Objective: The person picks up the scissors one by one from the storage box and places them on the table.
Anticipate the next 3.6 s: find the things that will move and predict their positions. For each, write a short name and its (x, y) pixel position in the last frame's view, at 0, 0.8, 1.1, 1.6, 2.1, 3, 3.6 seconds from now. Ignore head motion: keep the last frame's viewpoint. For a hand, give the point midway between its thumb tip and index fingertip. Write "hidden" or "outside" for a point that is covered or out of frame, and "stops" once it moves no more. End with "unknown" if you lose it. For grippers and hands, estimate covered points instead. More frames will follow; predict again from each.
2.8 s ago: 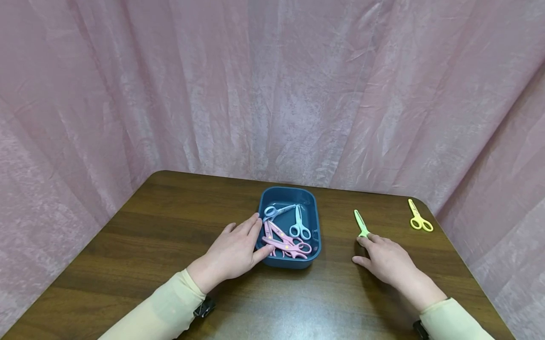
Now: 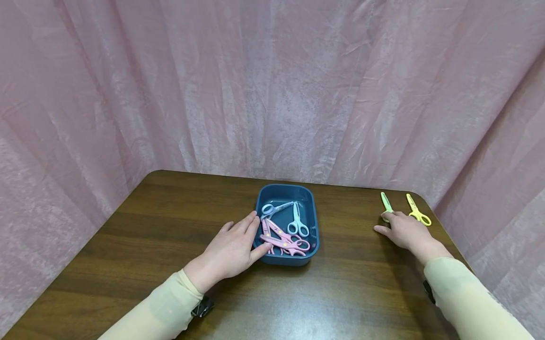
right hand: (376, 222) (382, 222) (383, 222) (386, 223) (384, 222) (357, 216) (323, 221)

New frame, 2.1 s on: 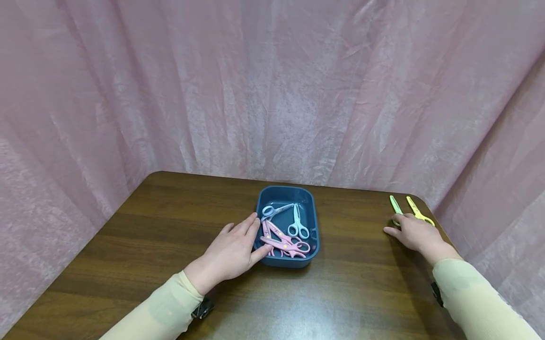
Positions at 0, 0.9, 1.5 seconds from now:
right hand: (384, 224) (357, 218) (323, 222)

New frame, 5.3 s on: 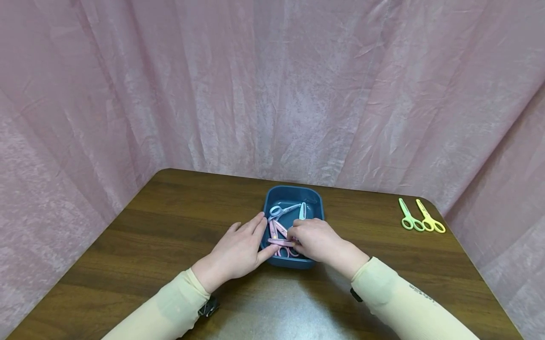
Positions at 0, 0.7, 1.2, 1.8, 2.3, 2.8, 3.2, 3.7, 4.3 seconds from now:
pink scissors: (290, 244) (292, 244) (292, 243) (292, 241) (290, 239) (294, 236) (300, 233) (306, 225) (325, 222)
right hand: (289, 245) (297, 249) (298, 249) (294, 243) (293, 244) (297, 241) (302, 237) (306, 232) (325, 229)

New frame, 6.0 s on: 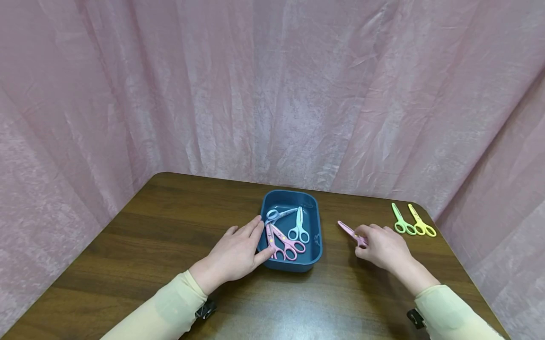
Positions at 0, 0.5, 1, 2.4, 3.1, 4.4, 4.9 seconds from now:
pink scissors: (356, 236) (357, 238) (357, 239) (358, 242) (359, 243) (371, 226) (376, 222)
right hand: (355, 243) (358, 246) (357, 249) (345, 261) (342, 265) (355, 242) (360, 239)

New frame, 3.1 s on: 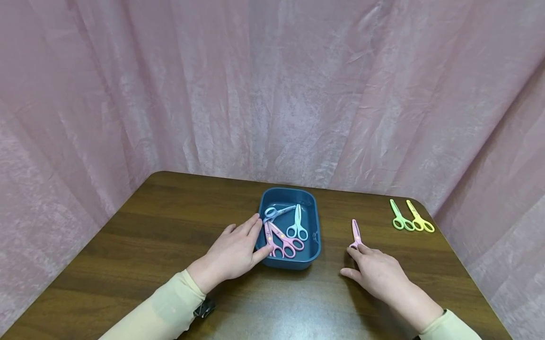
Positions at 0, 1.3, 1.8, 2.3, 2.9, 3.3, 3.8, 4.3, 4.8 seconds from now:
pink scissors: (358, 240) (370, 223) (375, 219) (378, 216) stops
right hand: (341, 262) (354, 239) (359, 236) (362, 231) (364, 229) (366, 228) (367, 227) (360, 222) (342, 216)

